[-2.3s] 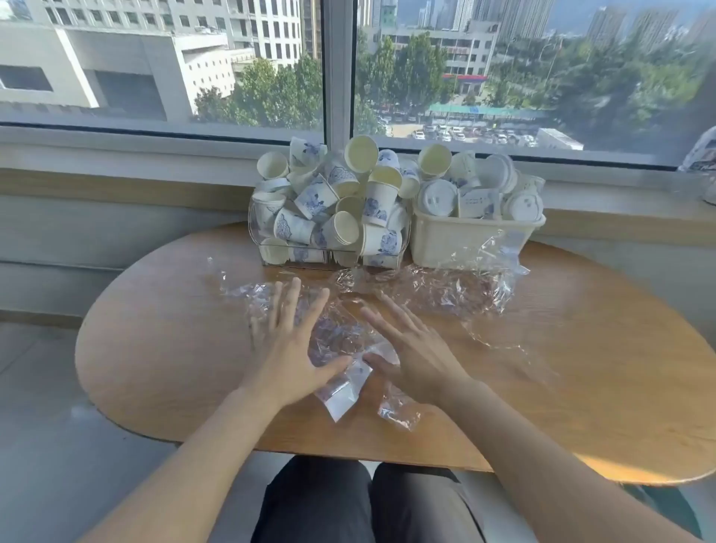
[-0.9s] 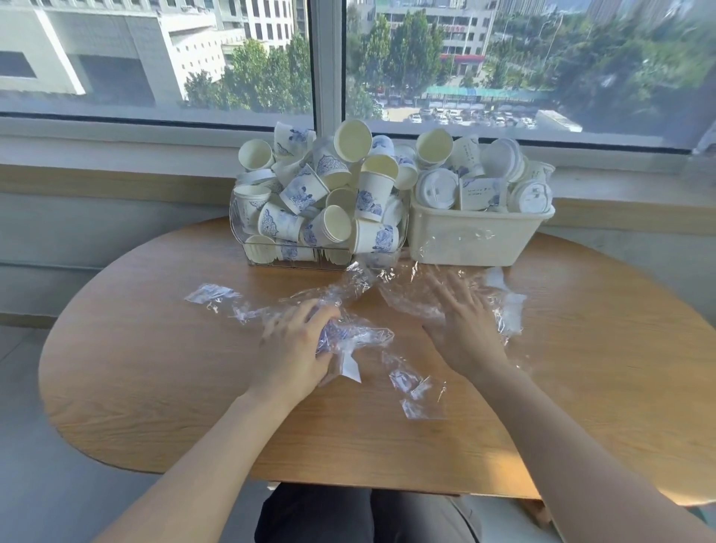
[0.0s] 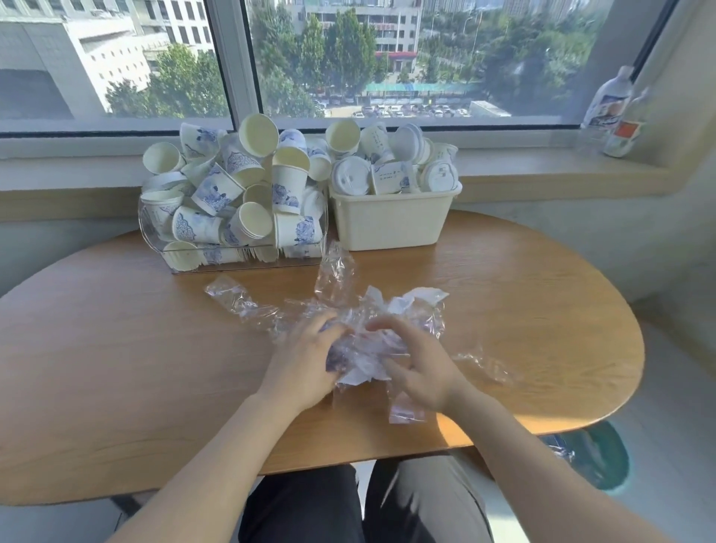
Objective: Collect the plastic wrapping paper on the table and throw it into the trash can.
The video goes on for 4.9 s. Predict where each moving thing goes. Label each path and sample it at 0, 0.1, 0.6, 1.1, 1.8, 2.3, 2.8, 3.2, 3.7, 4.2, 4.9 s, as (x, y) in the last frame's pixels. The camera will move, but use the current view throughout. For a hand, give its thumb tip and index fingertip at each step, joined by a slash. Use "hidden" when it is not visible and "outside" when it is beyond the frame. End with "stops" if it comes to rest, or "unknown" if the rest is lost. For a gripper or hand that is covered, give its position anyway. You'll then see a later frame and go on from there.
crumpled clear plastic wrapping: (364, 339) (370, 336) (422, 360) (412, 356) (425, 359) (571, 408) outside outside (639, 452) (571, 440) (592, 473)
left hand: (353, 364)/(353, 324) (356, 364)/(357, 327) (405, 385)/(421, 337) (382, 369)/(404, 324) (415, 403)/(388, 309) (577, 464)/(543, 356) outside outside (639, 485)/(622, 425) (562, 461)/(553, 414) (588, 482)/(597, 445)
right hand: (384, 357)/(366, 331) (387, 340)/(385, 305) (408, 393)/(426, 309) (421, 373)/(411, 344) (446, 381)/(435, 363) (598, 432)/(589, 413) outside outside (665, 468)/(652, 450) (582, 457)/(576, 437) (587, 486)/(592, 463)

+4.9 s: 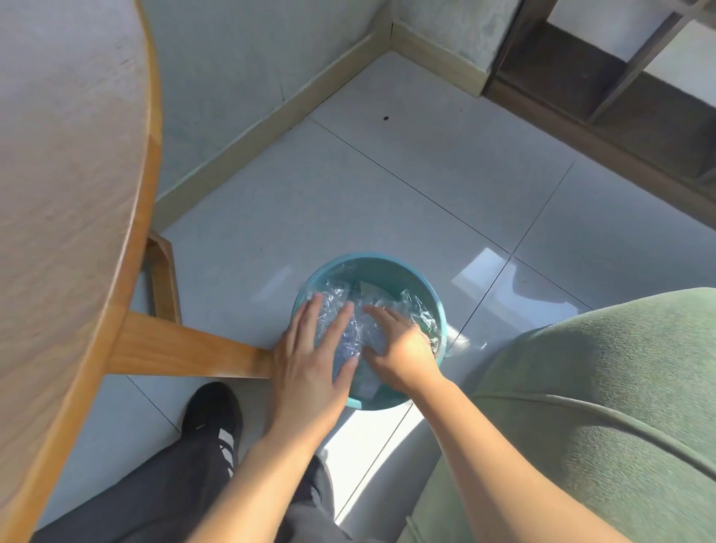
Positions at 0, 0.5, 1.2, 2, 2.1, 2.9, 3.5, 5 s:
crumpled clear plastic wrapping: (360, 334) (370, 335) (357, 322) (373, 344) stops
small clear plastic strip: outside outside outside outside outside outside outside (431, 298)
left hand: (355, 359)/(346, 302) (348, 357)/(351, 312) (342, 350)/(347, 309) (351, 340)/(352, 285) (361, 344)/(361, 279) unknown
right hand: (363, 349)/(363, 307) (413, 346)/(420, 294) (351, 354)/(356, 303) (375, 341)/(375, 278) (386, 338)/(387, 266) unknown

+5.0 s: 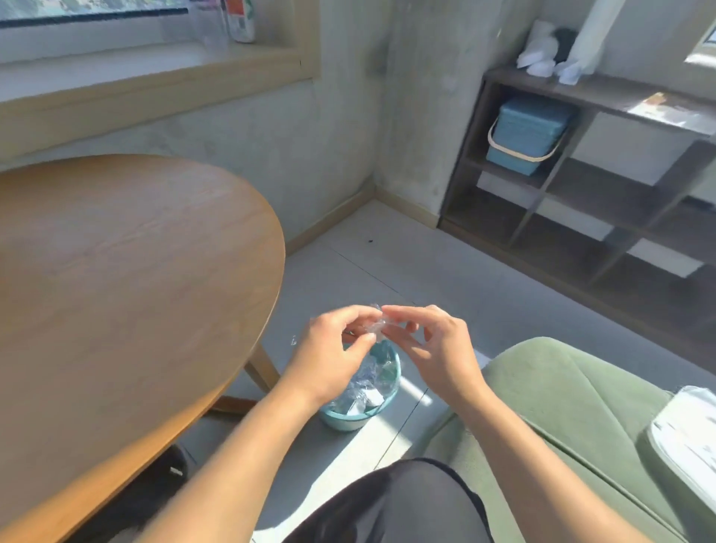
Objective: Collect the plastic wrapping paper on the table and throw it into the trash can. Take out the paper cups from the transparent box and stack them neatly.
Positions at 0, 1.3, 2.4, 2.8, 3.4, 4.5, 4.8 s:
crumpled clear plastic wrapping: (364, 384) (342, 365) (341, 379) (341, 379) (341, 379) hidden hidden
left hand: (370, 337)/(381, 315) (352, 393)/(342, 353) (348, 374)/(342, 325) (340, 359)/(331, 274) outside outside outside
right hand: (384, 329)/(383, 310) (347, 381)/(352, 344) (350, 373)/(360, 314) (343, 318)/(341, 245) outside outside outside

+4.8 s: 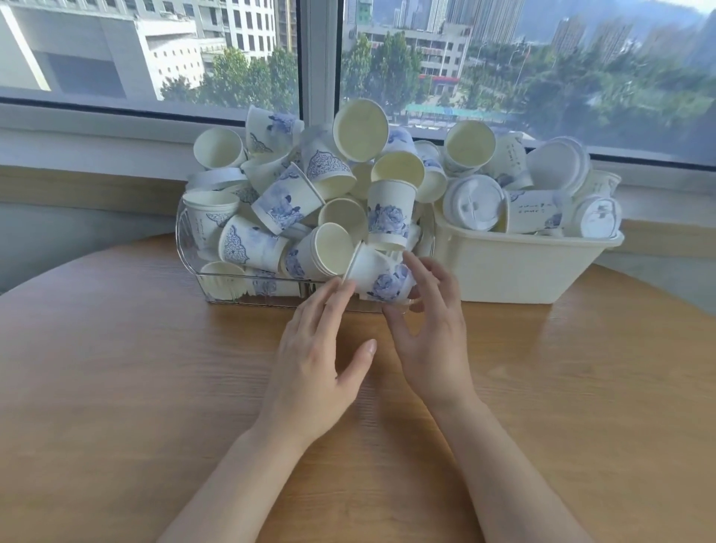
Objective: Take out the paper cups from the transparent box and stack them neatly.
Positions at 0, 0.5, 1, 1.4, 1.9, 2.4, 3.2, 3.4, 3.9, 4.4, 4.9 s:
blue floral paper cup: (378, 274) (374, 296) (350, 330) (347, 339) (346, 341) (339, 338) (322, 326) (291, 315) (287, 313) (308, 322) (303, 324)
blue-patterned paper cup: (390, 213) (390, 213) (390, 213) (458, 310) (447, 314) (396, 306) (338, 308) (306, 294) (301, 294) hidden hidden
blue-patterned paper cup: (320, 252) (320, 252) (320, 252) (320, 252) (320, 252) (320, 252) (320, 252) (320, 252) (335, 254) (332, 290) (322, 296)
left hand: (370, 337)/(351, 280) (359, 332)/(337, 281) (367, 337)/(330, 285) (367, 360)/(344, 302) (367, 360)/(349, 304) (365, 355)/(341, 298) (339, 340)/(320, 281) (307, 325)/(279, 273) (301, 324)/(269, 273) (327, 334)/(303, 277) (322, 330)/(297, 272)
right hand: (391, 307)/(407, 256) (382, 324)/(398, 284) (391, 342)/(404, 338) (442, 331)/(471, 302) (473, 318)/(475, 319) (432, 322)/(425, 326) (363, 307)/(366, 280) (338, 285)/(334, 264) (358, 278)/(355, 270) (359, 304)/(348, 301) (343, 307)/(324, 281)

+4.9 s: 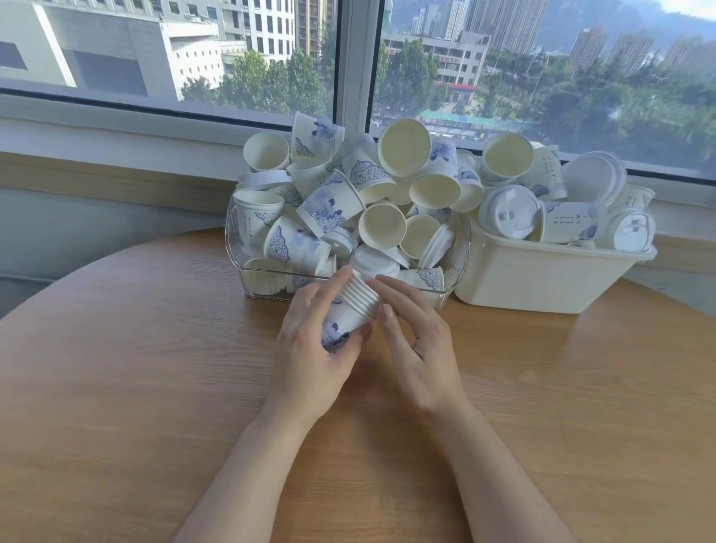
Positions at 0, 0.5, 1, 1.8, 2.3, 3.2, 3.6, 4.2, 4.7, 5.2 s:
blue floral paper cup: (342, 320) (339, 312) (345, 311) (346, 313) (348, 318) (348, 325) (353, 328) (369, 337) (339, 313) (283, 297)
blue-patterned paper cup: (404, 148) (404, 148) (402, 149) (418, 136) (397, 258) (374, 301) (379, 303) hidden hidden hidden
blue-patterned paper cup: (434, 189) (434, 189) (434, 189) (434, 189) (434, 189) (409, 383) (446, 315) (406, 312) (369, 281) (313, 261)
left hand: (363, 327)/(344, 270) (359, 317)/(334, 266) (366, 318)/(341, 263) (369, 319)/(344, 264) (371, 325)/(342, 266) (364, 335)/(351, 276) (371, 341)/(352, 278) (392, 357)/(379, 285) (361, 324)/(331, 264) (313, 297)/(255, 248)
right hand: (386, 305)/(369, 280) (427, 189)/(411, 165) (425, 194)/(399, 174) (430, 187)/(417, 160) (435, 283)/(430, 273) (402, 349)/(407, 296) (457, 317)/(467, 284) (424, 318)/(428, 289) (394, 273)/(398, 249) (359, 205)/(356, 200)

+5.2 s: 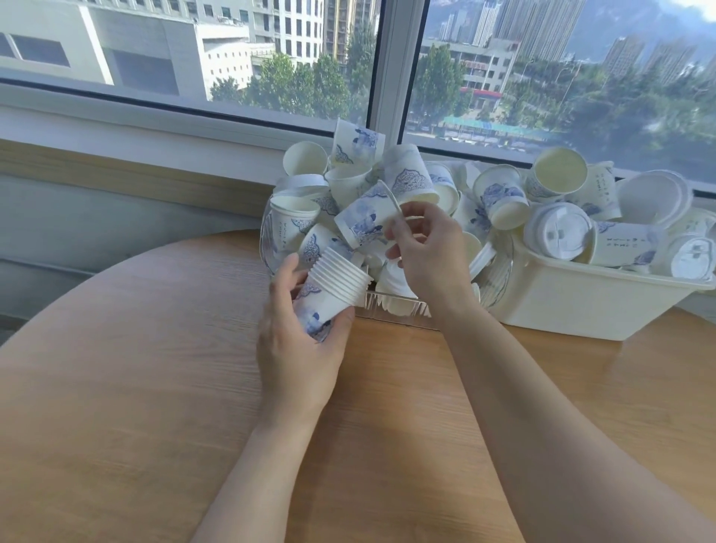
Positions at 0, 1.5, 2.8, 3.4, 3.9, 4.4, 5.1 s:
blue floral paper cup: (318, 309) (340, 317) (370, 338) (363, 329) (360, 328) (369, 333) (237, 316)
blue-patterned paper cup: (347, 272) (367, 279) hidden hidden hidden hidden hidden
blue floral paper cup: (367, 215) (378, 239) (403, 298) (396, 287) hidden hidden hidden
blue-patterned paper cup: (421, 239) (421, 239) (421, 239) (430, 228) (426, 257) (406, 291) (244, 272)
left hand: (348, 310)/(292, 257) (366, 323)/(326, 262) (390, 342)/(375, 281) (386, 336)/(361, 273) (384, 338)/(356, 273) (391, 343)/(369, 278) (256, 327)/(209, 267)
right hand: (399, 216)/(395, 211) (408, 261)/(413, 234) (422, 285)/(398, 281) (445, 257)/(440, 237) (471, 251)/(458, 274) (427, 283)/(406, 274) (323, 333)/(340, 292)

